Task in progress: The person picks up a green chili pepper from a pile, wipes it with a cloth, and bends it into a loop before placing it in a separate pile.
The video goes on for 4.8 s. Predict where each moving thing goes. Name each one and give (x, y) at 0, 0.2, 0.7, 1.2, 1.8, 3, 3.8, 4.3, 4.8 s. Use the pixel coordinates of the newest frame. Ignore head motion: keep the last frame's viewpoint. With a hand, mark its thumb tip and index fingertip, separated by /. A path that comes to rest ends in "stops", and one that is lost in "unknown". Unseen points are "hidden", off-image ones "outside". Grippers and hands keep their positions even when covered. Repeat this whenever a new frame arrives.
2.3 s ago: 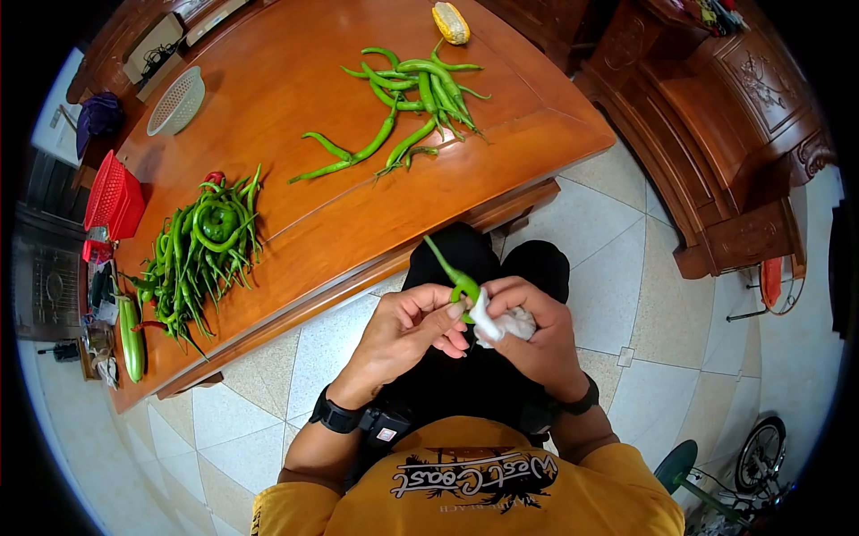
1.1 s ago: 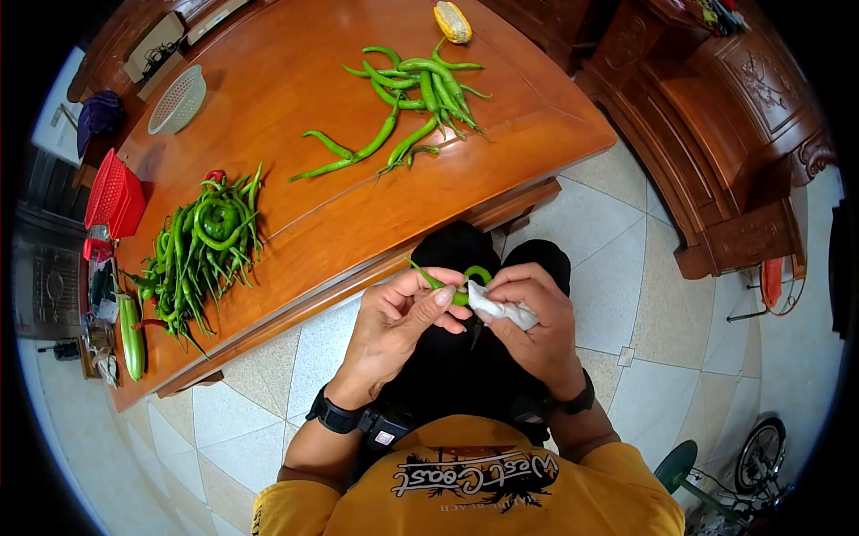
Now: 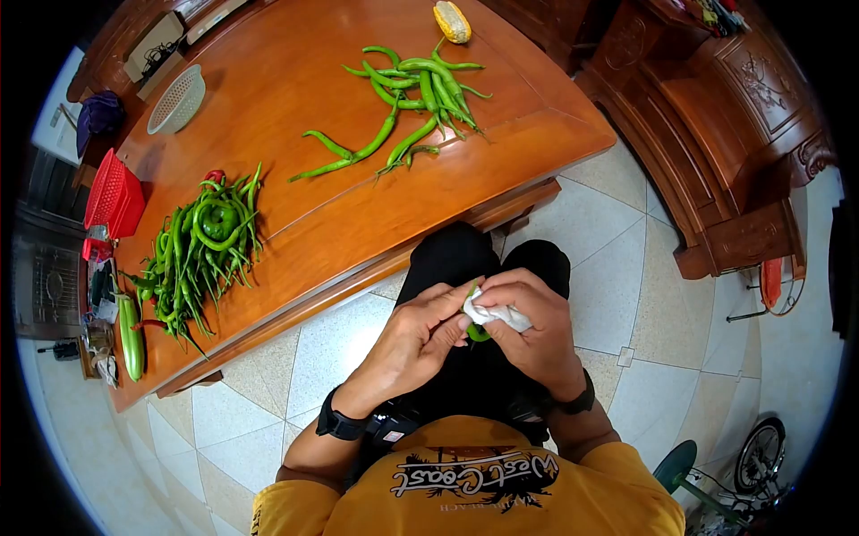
curled green chili pepper: (476, 326) (468, 324) (470, 335) (461, 330) (464, 330) (461, 297) (478, 288) (461, 286) (466, 296)
crumpled white cloth: (497, 315) (501, 305) (485, 326) (495, 331) (491, 333) (489, 315) (485, 312) (492, 299) (507, 298)
left hand: (469, 320)/(485, 282) (460, 310)/(470, 273) (458, 308)/(474, 285) (446, 298)/(461, 274) (450, 299)/(467, 275) (452, 305)/(458, 282) (452, 304)/(464, 282) (432, 294)/(444, 279) (432, 291)/(446, 284)
right hand: (480, 317)/(483, 299) (490, 309)/(489, 293) (488, 320)/(478, 313) (482, 332)/(472, 323) (484, 328)/(471, 321) (480, 311)/(472, 295) (479, 319)/(470, 301) (496, 303)/(487, 286) (504, 298)/(497, 261)

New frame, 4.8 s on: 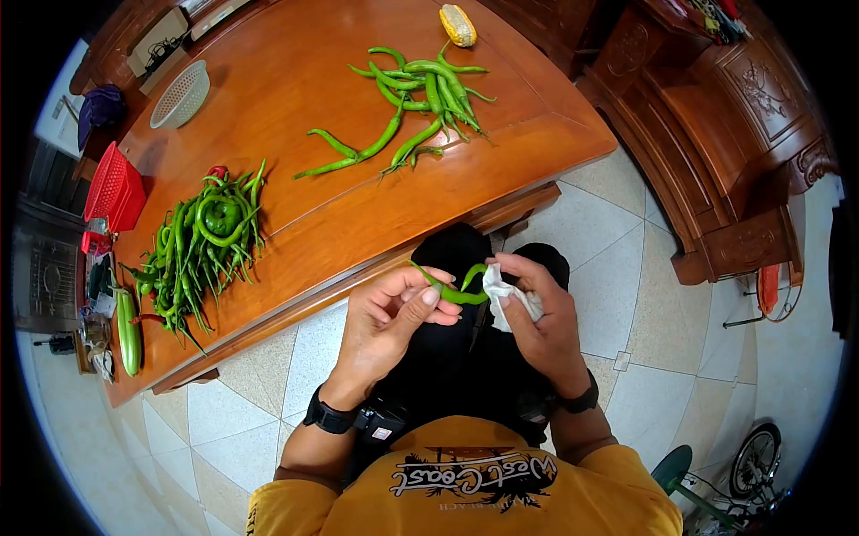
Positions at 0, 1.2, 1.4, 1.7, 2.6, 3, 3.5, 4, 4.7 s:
curled green chili pepper: (468, 295) (500, 301) (500, 301) (500, 302) (495, 266) (492, 265) (494, 271) (493, 275) (497, 280)
crumpled white cloth: (509, 297) (509, 311) (511, 311) (515, 309) (497, 313) (506, 315) (495, 318) (500, 323) (517, 319)
left hand: (436, 289)/(449, 283) (447, 298)/(463, 284) (451, 303)/(467, 289) (450, 303)/(466, 288) (461, 308)/(470, 288) (465, 310)/(473, 294) (464, 308)/(475, 292) (463, 309)/(475, 291) (468, 314)/(479, 299)
right hand: (506, 298)/(499, 262) (508, 307)/(493, 285) (501, 312)/(487, 287) (497, 313)/(487, 293) (497, 299)/(492, 301) (486, 309)/(493, 298) (473, 326)/(477, 310) (476, 320)/(473, 306) (488, 310)/(488, 296)

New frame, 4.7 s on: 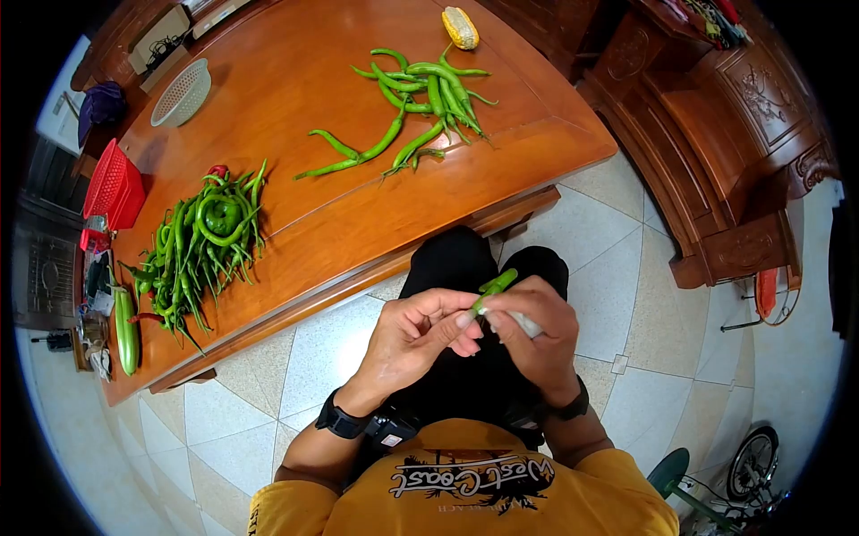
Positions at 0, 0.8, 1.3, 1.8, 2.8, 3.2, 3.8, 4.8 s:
curled green chili pepper: (498, 283) (501, 275) (503, 277) (506, 291) (483, 295) (488, 290) (480, 299) (474, 301)
crumpled white cloth: (518, 322) (531, 311) (535, 305) (537, 307) (518, 324) (520, 320) (523, 312) (511, 323)
left hand: (469, 316)/(480, 301) (466, 316)/(478, 300) (465, 317)/(477, 301) (466, 322)/(478, 308) (478, 324)/(465, 284) (477, 320)/(464, 289) (472, 325)/(469, 306) (469, 331)/(468, 311)
right hand: (489, 313)/(489, 298) (500, 303)/(502, 288) (508, 297)/(513, 283) (523, 294)/(524, 280) (494, 318)/(497, 304) (492, 314)/(497, 301) (497, 305)/(507, 293) (484, 319)/(492, 306)

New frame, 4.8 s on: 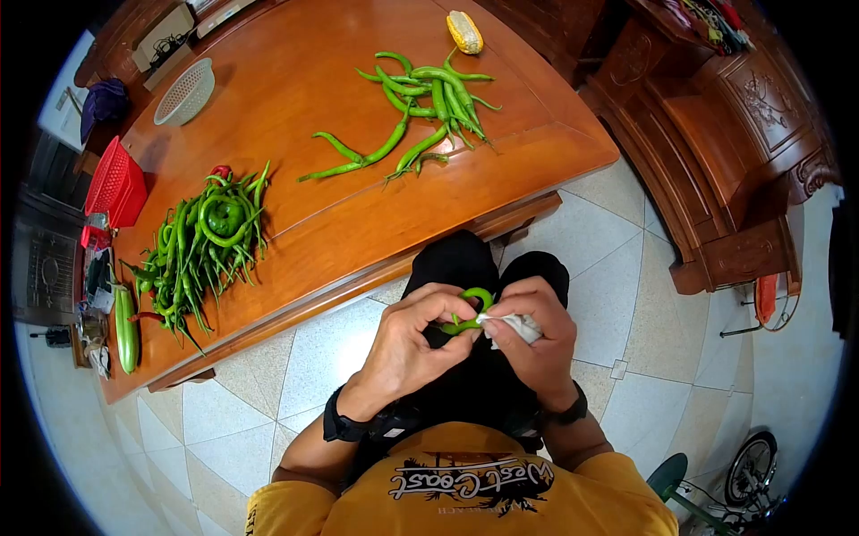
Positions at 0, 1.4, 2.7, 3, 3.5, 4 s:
curled green chili pepper: (476, 306) (487, 315) (470, 296) (484, 316) (459, 298) (167, 223)
crumpled white cloth: (513, 328) (526, 319) (507, 325) (528, 313) (504, 335) (501, 328)
left hand: (471, 335)/(470, 316) (480, 340)/(482, 317) (458, 316)/(470, 304) (463, 332)/(480, 322) (438, 313)/(455, 303) (180, 230)/(172, 236)
right hand: (485, 324)/(494, 311) (502, 311)/(509, 300) (480, 325)/(488, 313) (511, 300)/(515, 291) (499, 322)/(494, 317) (494, 316)/(492, 311)

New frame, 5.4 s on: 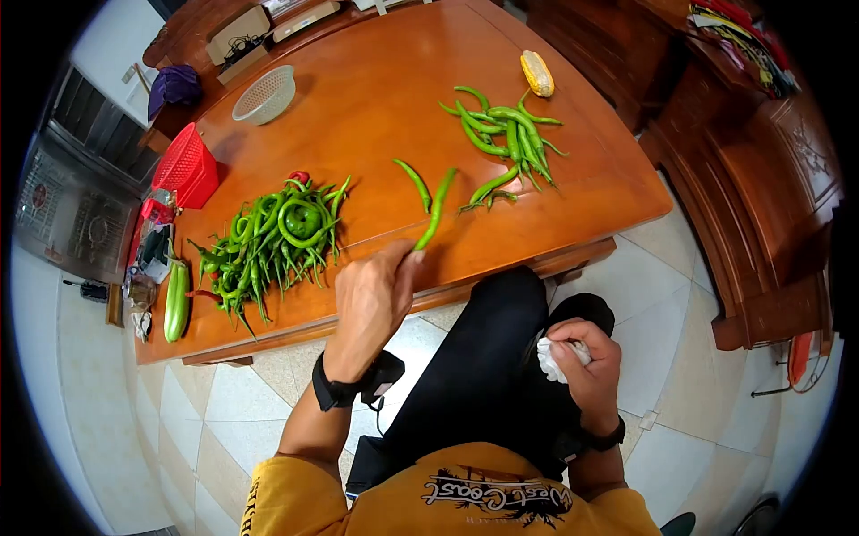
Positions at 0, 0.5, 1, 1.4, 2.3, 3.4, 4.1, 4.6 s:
crumpled white cloth: (558, 358) (556, 357) (552, 365) (546, 363) (590, 319) (593, 319) (557, 348) (575, 353)
long wavy green chili pepper: (436, 214) (552, 311) (556, 314) (550, 316) (546, 342) (537, 332) (530, 345) (566, 338)
left hand: (417, 256)/(411, 253) (512, 354)/(516, 351) (516, 359)/(520, 347) (515, 362)/(519, 350) (511, 371)/(518, 355) (499, 351)/(505, 337) (514, 355)/(517, 342) (530, 376)/(533, 354)
right hand: (553, 345)/(553, 338) (539, 350)/(549, 338) (534, 360)/(542, 349) (542, 350)/(550, 337) (582, 313)/(586, 305) (589, 315)/(587, 306) (539, 348)/(543, 325) (569, 344)/(569, 319)

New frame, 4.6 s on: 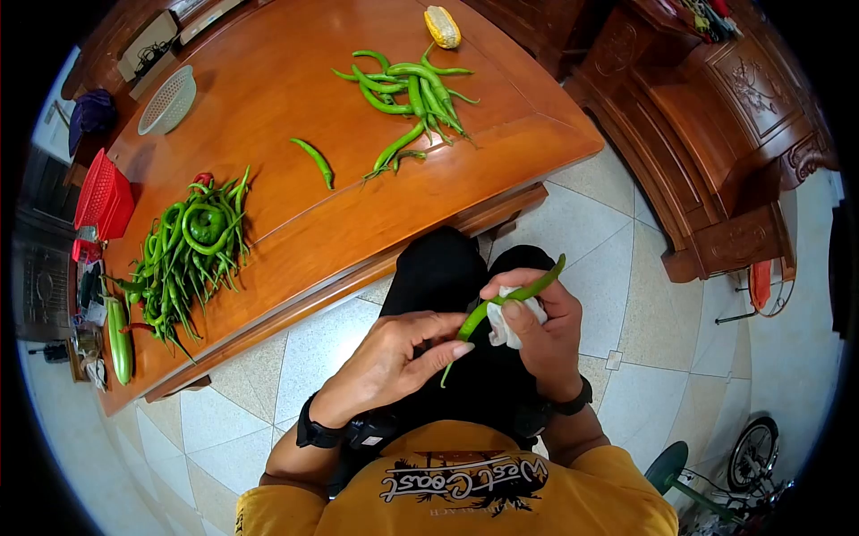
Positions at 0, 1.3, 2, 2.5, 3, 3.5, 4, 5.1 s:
crumpled white cloth: (513, 316) (532, 295) (515, 295) (523, 290) (509, 303) (531, 291) (532, 296) (538, 287)
long wavy green chili pepper: (502, 299) (495, 290) (489, 279) (492, 278) (484, 283) (491, 285) (489, 306) (488, 305)
left hand: (467, 350)/(468, 323) (461, 348)/(458, 340) (456, 340)/(466, 324) (455, 335)/(470, 314) (450, 336)/(462, 311) (454, 346)/(459, 314) (456, 347)/(459, 319) (448, 345)/(445, 326)
right hand: (505, 308)/(499, 280) (508, 287)/(525, 272) (513, 288)/(500, 267) (515, 282)/(508, 262) (503, 293)/(490, 276) (525, 282)/(518, 263) (522, 285)/(517, 266) (530, 272)/(524, 256)

